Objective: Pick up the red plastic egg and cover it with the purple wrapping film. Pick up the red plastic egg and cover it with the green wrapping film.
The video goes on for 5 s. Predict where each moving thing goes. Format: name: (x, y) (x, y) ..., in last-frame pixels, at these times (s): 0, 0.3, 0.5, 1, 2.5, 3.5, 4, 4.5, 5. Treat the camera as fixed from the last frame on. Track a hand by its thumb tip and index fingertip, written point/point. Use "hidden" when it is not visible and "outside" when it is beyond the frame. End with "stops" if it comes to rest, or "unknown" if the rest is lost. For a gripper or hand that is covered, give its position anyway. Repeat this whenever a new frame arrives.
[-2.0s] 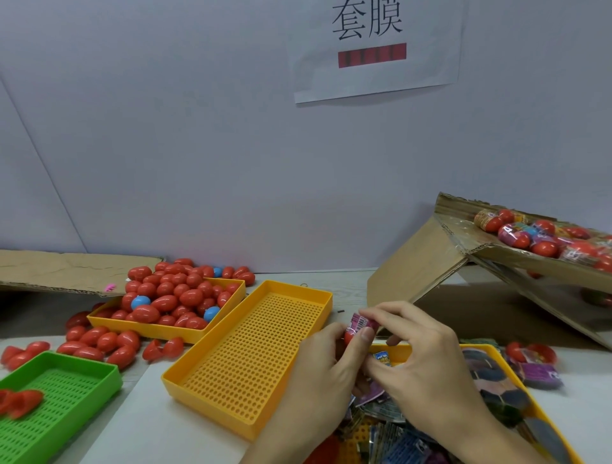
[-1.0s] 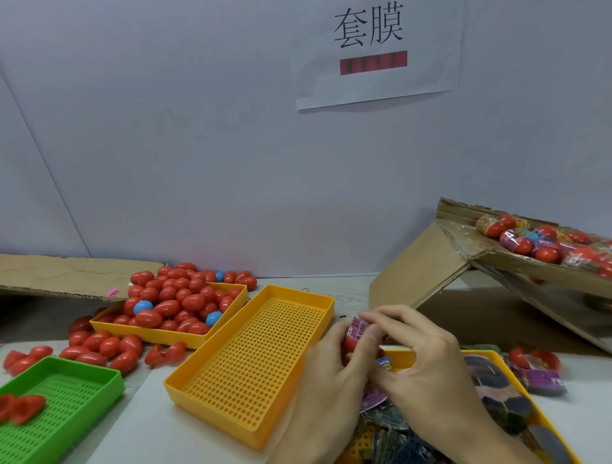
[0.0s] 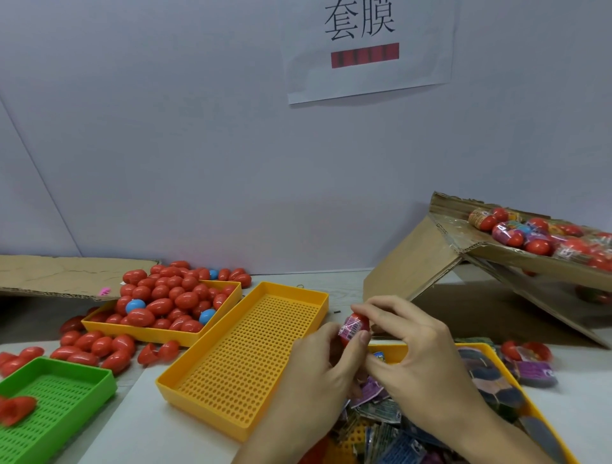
red plastic egg with purple film: (354, 328) (347, 333) (347, 332) (352, 328) (357, 327) (488, 225) stops
red plastic egg: (242, 280) (242, 280) (242, 280) (242, 280) (242, 280) (242, 280) (242, 280) (257, 262) (275, 241)
left hand: (368, 329)/(369, 352) (364, 324)/(375, 336) (364, 325)/(378, 335) (339, 310)/(371, 328) (350, 326)/(352, 325) (379, 238)/(376, 236) (246, 256)/(252, 251) (244, 282)/(249, 273) (284, 243)/(281, 241)
right hand: (352, 348)/(346, 298) (346, 355)/(338, 308) (345, 353)/(340, 308) (341, 356)/(345, 300) (350, 347)/(341, 308) (359, 327)/(360, 295) (344, 347)/(329, 336) (353, 338)/(335, 336) (377, 334)/(360, 336)

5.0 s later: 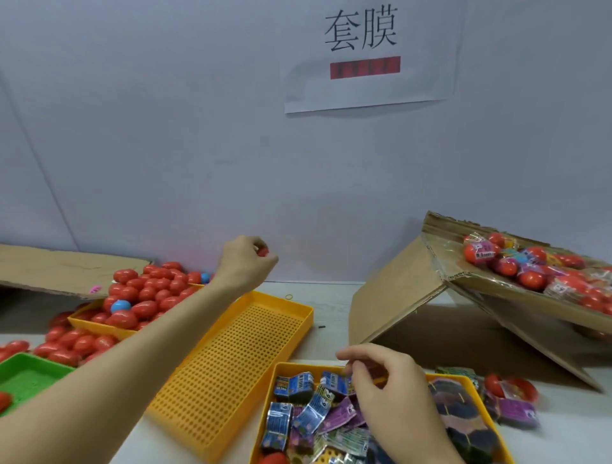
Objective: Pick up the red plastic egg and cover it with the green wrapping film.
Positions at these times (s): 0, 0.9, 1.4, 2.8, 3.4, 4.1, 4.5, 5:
red plastic egg: (261, 252) (276, 327) (279, 331) (308, 367) (310, 359) (302, 345) (305, 349) (306, 352)
green wrapping film: hidden hidden hidden (356, 357) (358, 347) (340, 345) (346, 348) (353, 355)
left hand: (270, 254)/(268, 251) (295, 313)/(303, 320) (299, 320)/(309, 324) (346, 367)/(336, 379) (361, 353)/(356, 367) (354, 342)/(332, 355) (357, 350)/(336, 359) (340, 347)/(340, 352)
right hand: (353, 358)/(333, 360) (340, 382)/(333, 385) (327, 385)/(334, 398) (353, 358)/(357, 330) (352, 357)/(357, 317) (350, 353)/(340, 332) (358, 343)/(346, 347) (361, 345)/(351, 358)

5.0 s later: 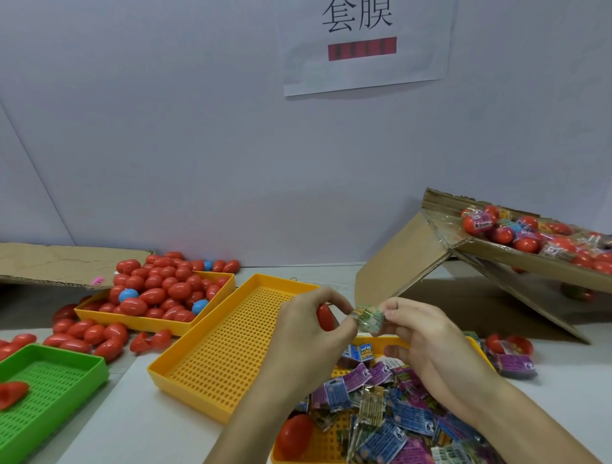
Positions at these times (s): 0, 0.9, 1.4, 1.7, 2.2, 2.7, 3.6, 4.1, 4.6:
red plastic egg: (326, 318) (347, 331) (334, 320) (336, 322) (332, 320) (336, 321) (353, 317) (350, 309) (351, 307)
green wrapping film: (368, 320) (368, 324) (367, 315) (368, 313) (371, 317) (381, 310) (371, 310) (367, 305) (368, 305)
left hand: (356, 314)/(357, 317) (368, 321)/(367, 320) (362, 308)/(366, 318) (361, 310)/(362, 323) (361, 308)/(361, 320) (370, 314)/(357, 317) (365, 313)/(355, 299) (365, 311)/(355, 291) (369, 309)/(361, 290)
right hand: (376, 309)/(366, 324) (367, 304)/(364, 336) (378, 306)/(368, 325) (382, 303)/(365, 316) (378, 307)/(361, 313) (385, 297)/(375, 303) (377, 302)/(368, 302) stops

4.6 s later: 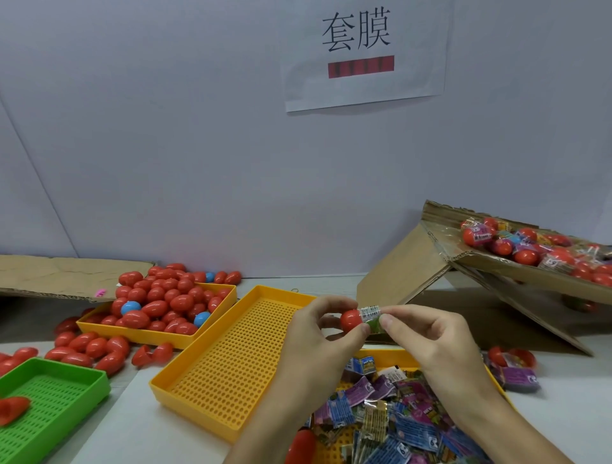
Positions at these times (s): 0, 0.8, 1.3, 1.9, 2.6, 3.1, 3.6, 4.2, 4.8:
red plastic egg: (353, 320) (360, 330) (359, 325) (355, 312) (333, 299) (339, 301) (335, 304) (323, 298) (353, 325)
green wrapping film: (370, 319) (374, 326) (374, 323) (386, 317) (387, 319) (386, 320) (387, 320) (389, 319) (391, 316)
left hand: (371, 322)/(362, 303) (384, 343)/(369, 320) (382, 322)/(382, 313) (350, 301)/(354, 287) (354, 303)/(344, 281) (359, 306)/(344, 282) (331, 303)/(351, 276) (323, 285)/(358, 281) (369, 332)/(358, 310)
right hand: (380, 317)/(372, 312) (381, 318)/(370, 314) (384, 316)/(372, 316) (392, 309)/(385, 307) (393, 309)/(389, 306) (392, 310)/(387, 307) (392, 309)/(389, 307) (393, 309)/(390, 307) (396, 306)/(393, 303)

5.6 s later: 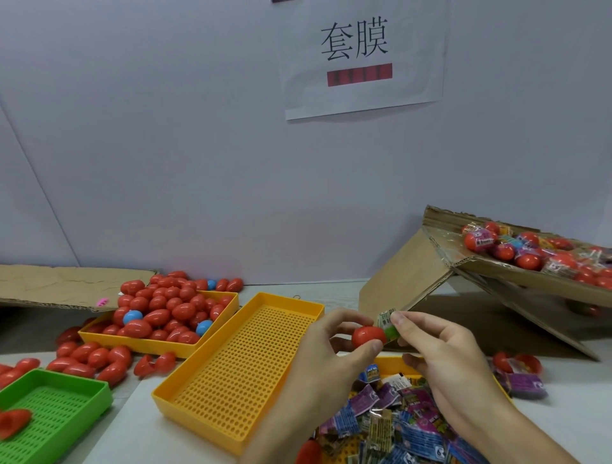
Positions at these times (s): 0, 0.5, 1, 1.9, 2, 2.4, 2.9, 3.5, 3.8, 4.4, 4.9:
green wrapping film: (387, 325) (382, 327) (380, 332) (378, 332) (378, 334) (375, 330) (380, 321) (366, 328) (374, 327) (374, 325) (368, 323)
left hand: (385, 340)/(378, 323) (385, 344)/(372, 324) (384, 348)/(373, 328) (386, 347)/(375, 332) (386, 350)/(377, 331) (374, 326)/(381, 324) (370, 319)/(373, 316) (378, 328)/(376, 345) (366, 315)/(387, 326) (376, 320)/(388, 315) (376, 326)/(386, 319)
right hand: (396, 319)/(384, 316) (390, 321)/(379, 317) (387, 325)/(375, 319) (386, 328)/(375, 321) (386, 327)/(374, 320) (379, 329)/(373, 318) (356, 347)/(376, 317) (355, 363)/(361, 322) (355, 356)/(362, 313) (360, 349)/(364, 308) (357, 352)/(361, 302)

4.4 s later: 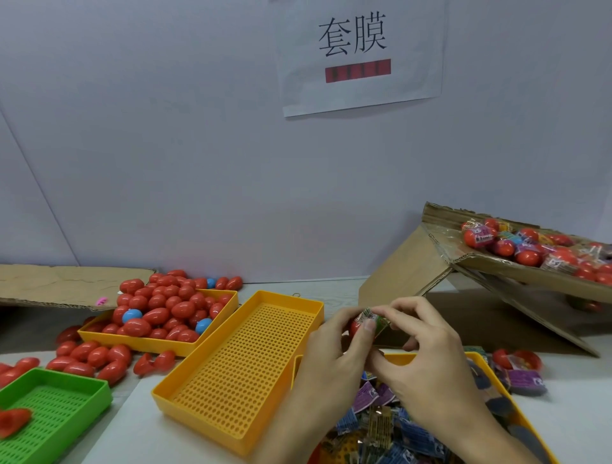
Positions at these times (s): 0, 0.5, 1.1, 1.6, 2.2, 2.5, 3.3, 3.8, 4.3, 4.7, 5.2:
left hand: (375, 318)/(387, 312) (375, 323)/(385, 316) (381, 323)/(383, 324) (381, 324)/(375, 345) (369, 315)/(385, 328) (376, 321)/(389, 330) (361, 314)/(390, 330) (382, 325)/(378, 320) (366, 312)/(372, 315) (356, 310)/(372, 320) (364, 318)/(376, 323)

